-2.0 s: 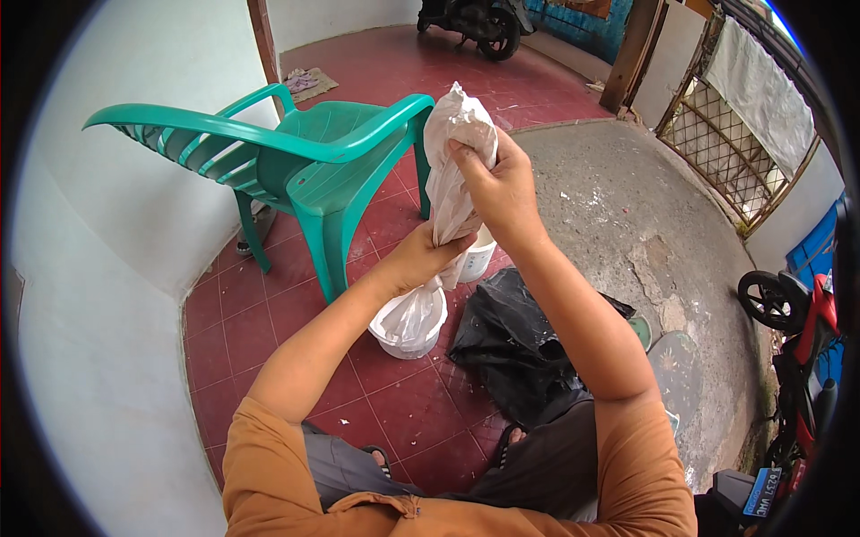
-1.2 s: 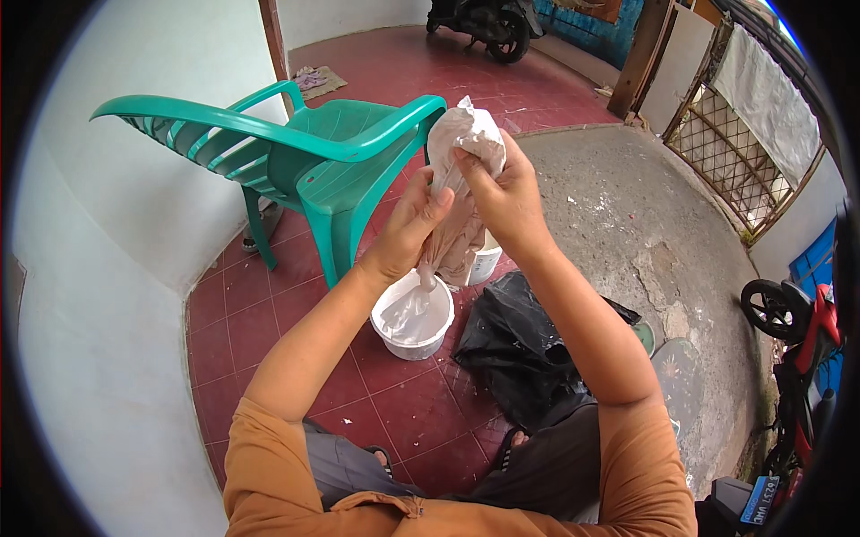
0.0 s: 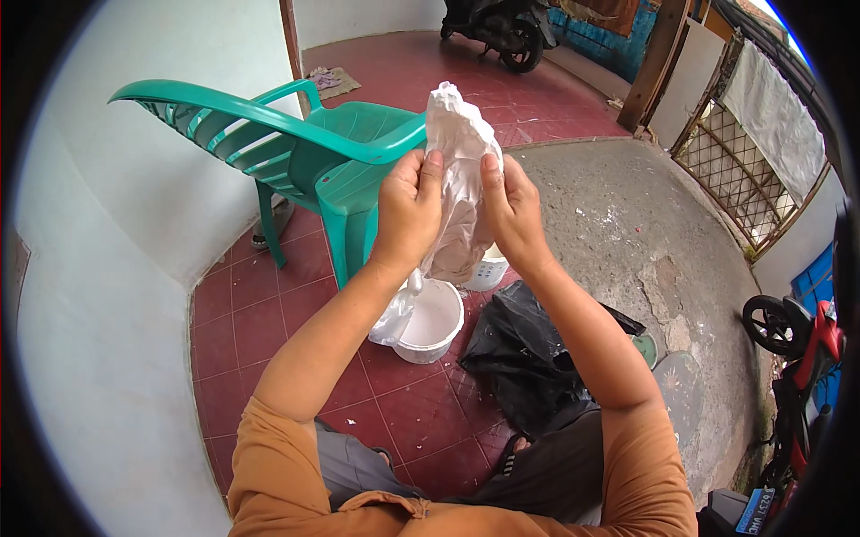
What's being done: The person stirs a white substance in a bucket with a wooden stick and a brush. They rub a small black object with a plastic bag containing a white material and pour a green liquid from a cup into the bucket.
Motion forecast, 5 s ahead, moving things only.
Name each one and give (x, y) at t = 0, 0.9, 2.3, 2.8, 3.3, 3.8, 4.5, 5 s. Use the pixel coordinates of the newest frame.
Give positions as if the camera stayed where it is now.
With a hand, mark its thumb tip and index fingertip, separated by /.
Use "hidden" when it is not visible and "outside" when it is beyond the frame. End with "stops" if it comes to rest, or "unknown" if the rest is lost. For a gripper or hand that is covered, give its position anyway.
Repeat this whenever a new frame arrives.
white plastic bag: (458, 201) (451, 160) (432, 221) (426, 215) (419, 218) (421, 214) (426, 212) (430, 225)
left hand: (439, 155)/(448, 170) (450, 162)/(470, 155) (439, 184)/(439, 180) (432, 174)/(439, 176) (418, 154)/(427, 185) (411, 150)/(420, 171) (422, 137)/(433, 165) (427, 165)/(441, 177)
right hand: (477, 165)/(472, 171) (475, 165)/(448, 154) (491, 210)/(459, 226) (479, 214)/(453, 224) (431, 236)/(403, 229) (460, 247)/(418, 245) (437, 253)/(426, 244) (444, 251)/(434, 248)

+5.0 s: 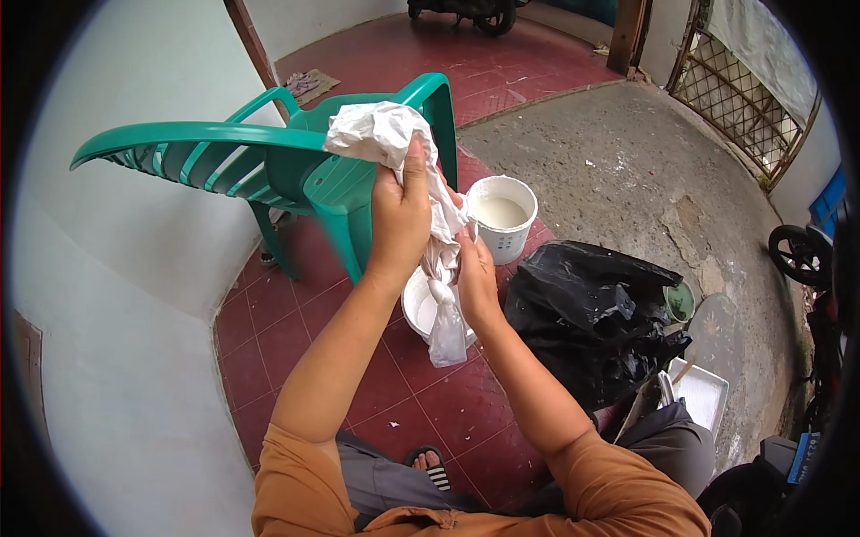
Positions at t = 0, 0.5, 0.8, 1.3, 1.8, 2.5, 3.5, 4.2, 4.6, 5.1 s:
white plastic bag: (433, 208) (446, 212) (440, 209) (448, 202) (448, 211) (410, 193) (394, 247) (442, 257) (443, 266) (428, 279)
green plastic cup: (679, 302) (679, 302) (679, 302) (679, 302) (679, 302) (679, 302) (665, 302) (693, 256) (621, 144) (475, 126)
left hand: (413, 143)/(433, 153) (439, 142)/(450, 157) (429, 138)/(449, 154) (443, 155)/(456, 161) (441, 169)/(450, 163) (432, 171)/(445, 175) (386, 182)/(388, 211) (459, 236)/(443, 237) (472, 252)/(442, 231) (447, 255)/(427, 239)
right hand: (454, 232)/(444, 230) (440, 240)/(440, 222) (443, 235)/(445, 207) (450, 221)/(449, 223) (464, 214)/(451, 222) (434, 222)/(433, 204) (679, 309)/(683, 319) (707, 264)/(705, 275) (657, 151)/(657, 161) (531, 122)/(531, 110)

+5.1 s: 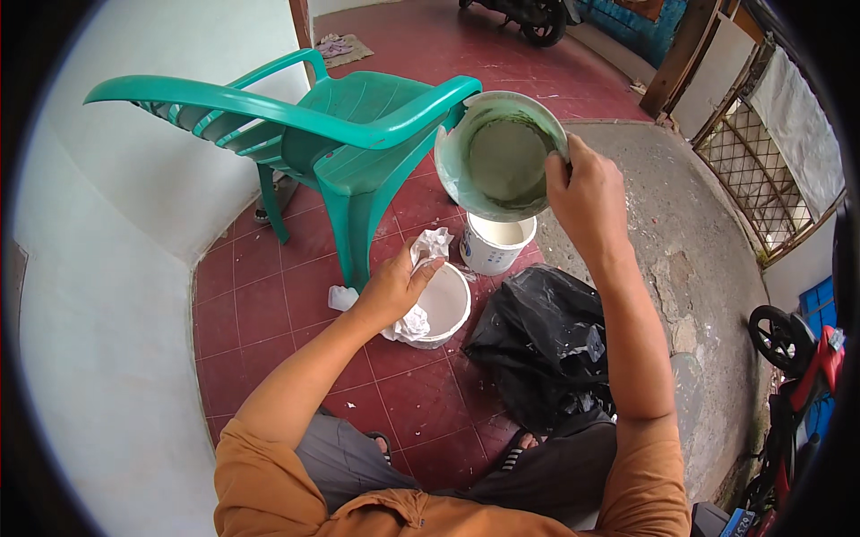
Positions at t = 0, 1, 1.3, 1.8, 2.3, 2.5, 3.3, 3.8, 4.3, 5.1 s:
white plastic bag: (417, 279) (428, 286) (428, 286) (427, 285) (426, 284) (426, 284) (425, 282) (427, 281) (427, 280) (379, 261)
green plastic cup: (501, 156) (473, 172) (467, 172) (464, 170) (462, 170) (463, 169) (461, 167) (464, 165) (477, 166) (645, 340)
left hand: (439, 262)/(425, 240) (452, 271)/(440, 272) (451, 270)/(442, 267) (450, 269)/(444, 268) (448, 267)/(441, 271) (447, 266)/(442, 269) (445, 265)/(440, 264) (447, 263)/(444, 257) (448, 265)/(440, 257) (378, 207)/(385, 228)
right hand: (556, 159)/(559, 146) (523, 178)/(527, 136) (516, 179)/(521, 134) (512, 181)/(522, 135) (513, 180)/(516, 136) (514, 181)/(516, 135) (507, 186)/(518, 133) (510, 186)/(521, 131) (527, 172)/(539, 133) (655, 351)/(648, 358)

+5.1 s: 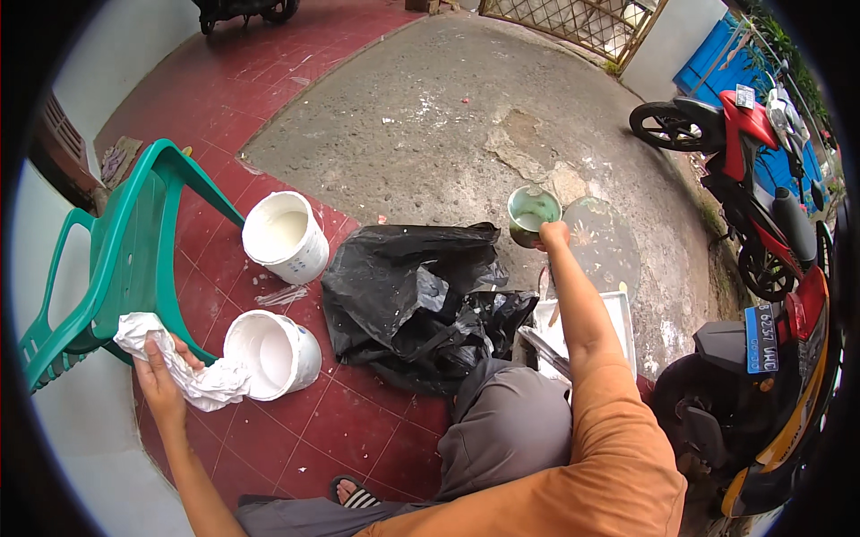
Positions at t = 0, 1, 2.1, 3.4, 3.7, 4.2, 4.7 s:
white plastic bag: (184, 373) (170, 304) (190, 323) (222, 299) (218, 300) (215, 311) (216, 311)
green plastic cup: (533, 215) (532, 260) stops
left hand: (148, 337)/(171, 342) (122, 266)/(140, 251) (163, 293)/(173, 291) (231, 323)/(245, 289) (226, 315)/(230, 284) (180, 305)/(228, 281) (217, 303)/(232, 291)
right hand: (548, 222)/(545, 232) (153, 254)/(165, 237) (177, 293)/(181, 287) (187, 244)/(187, 233) (180, 256)/(184, 233) (178, 245)/(179, 229) (171, 267)/(174, 251)

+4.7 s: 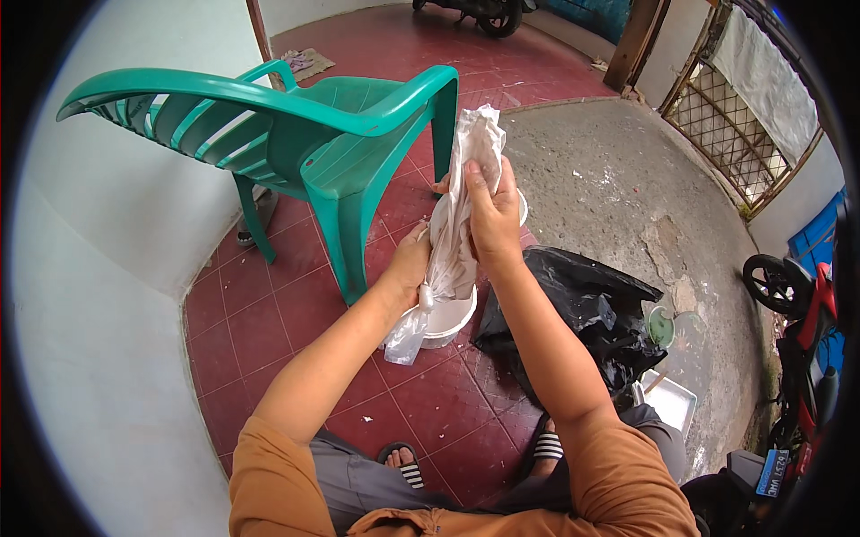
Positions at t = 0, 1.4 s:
white plastic bag: (453, 228) (431, 234)
left hand: (441, 224)/(458, 224) (419, 211)/(423, 204)
right hand: (469, 165)/(468, 155) (439, 211)/(441, 203)

